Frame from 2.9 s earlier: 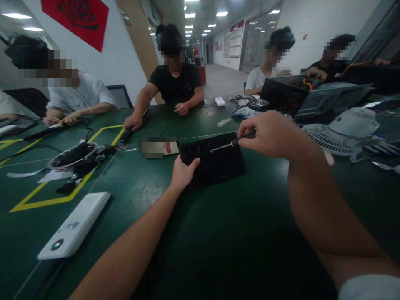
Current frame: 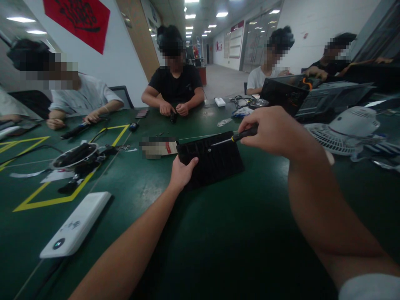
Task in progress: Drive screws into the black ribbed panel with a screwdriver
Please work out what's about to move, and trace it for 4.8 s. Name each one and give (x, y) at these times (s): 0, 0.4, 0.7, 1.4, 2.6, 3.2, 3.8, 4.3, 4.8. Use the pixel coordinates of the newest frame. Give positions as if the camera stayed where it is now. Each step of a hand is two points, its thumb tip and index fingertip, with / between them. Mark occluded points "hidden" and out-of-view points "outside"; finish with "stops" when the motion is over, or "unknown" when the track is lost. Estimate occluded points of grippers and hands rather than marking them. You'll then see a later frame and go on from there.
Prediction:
right hand: (243, 138)/(237, 137) (240, 141)/(234, 139) (240, 141)/(234, 139) (237, 139)/(233, 139) (242, 142)/(234, 140) (239, 141)/(233, 140) (239, 136)/(237, 140) (236, 138)/(234, 141) (236, 145)/(232, 140)

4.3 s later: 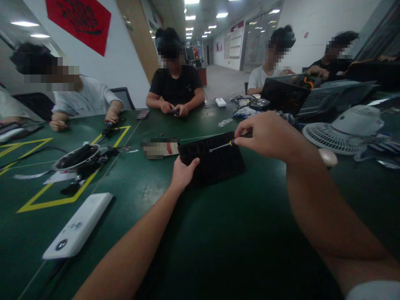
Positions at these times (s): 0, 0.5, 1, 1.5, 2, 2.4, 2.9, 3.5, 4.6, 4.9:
yellow and black screwdriver: (233, 143) (232, 144) (240, 160) (234, 145) (234, 145) (231, 145) (234, 148) (238, 144) (232, 144) (233, 144)
right hand: (237, 139)/(235, 141) (238, 146)/(233, 141) (243, 154)/(245, 158) (239, 140)/(236, 144) (237, 141)/(234, 145) (239, 146)/(234, 142) (235, 142)/(243, 149) (244, 144)/(241, 140) (240, 144)/(234, 141) (239, 143)/(237, 144)

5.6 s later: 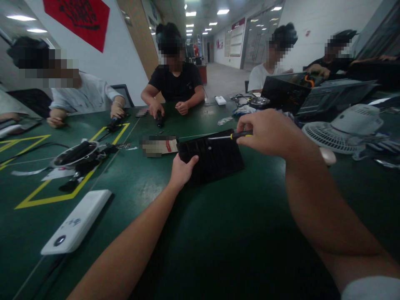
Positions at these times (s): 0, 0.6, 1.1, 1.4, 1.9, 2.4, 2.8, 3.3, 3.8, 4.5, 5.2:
yellow and black screwdriver: (233, 137) (233, 141) (231, 141) (232, 141) (234, 136) (234, 139) (233, 143) (232, 143) stops
right hand: (241, 138)/(238, 135) (239, 141)/(235, 138) (238, 140)/(233, 137) (237, 140)/(236, 140) (242, 141)/(239, 133) (238, 137)/(237, 137) (236, 140)/(238, 141) (235, 141)/(237, 143) (236, 143)/(235, 142) (233, 142)/(230, 143) (235, 143)/(234, 145)

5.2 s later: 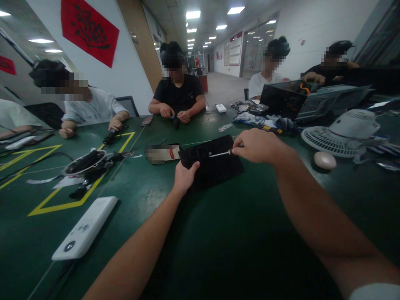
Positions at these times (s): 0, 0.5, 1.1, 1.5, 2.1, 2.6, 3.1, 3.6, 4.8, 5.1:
yellow and black screwdriver: (231, 152) (236, 144) (233, 147) (233, 147) (234, 146) (233, 147) (232, 148) (233, 150) (232, 147) (232, 146)
right hand: (236, 149)/(235, 151) (241, 146)/(240, 143) (240, 148)/(235, 145) (241, 147)/(236, 144) (242, 146)/(238, 143) (240, 148)/(234, 144) (239, 147)/(234, 146) (234, 149)/(240, 151) (238, 146)/(232, 143) (237, 146)/(234, 145)

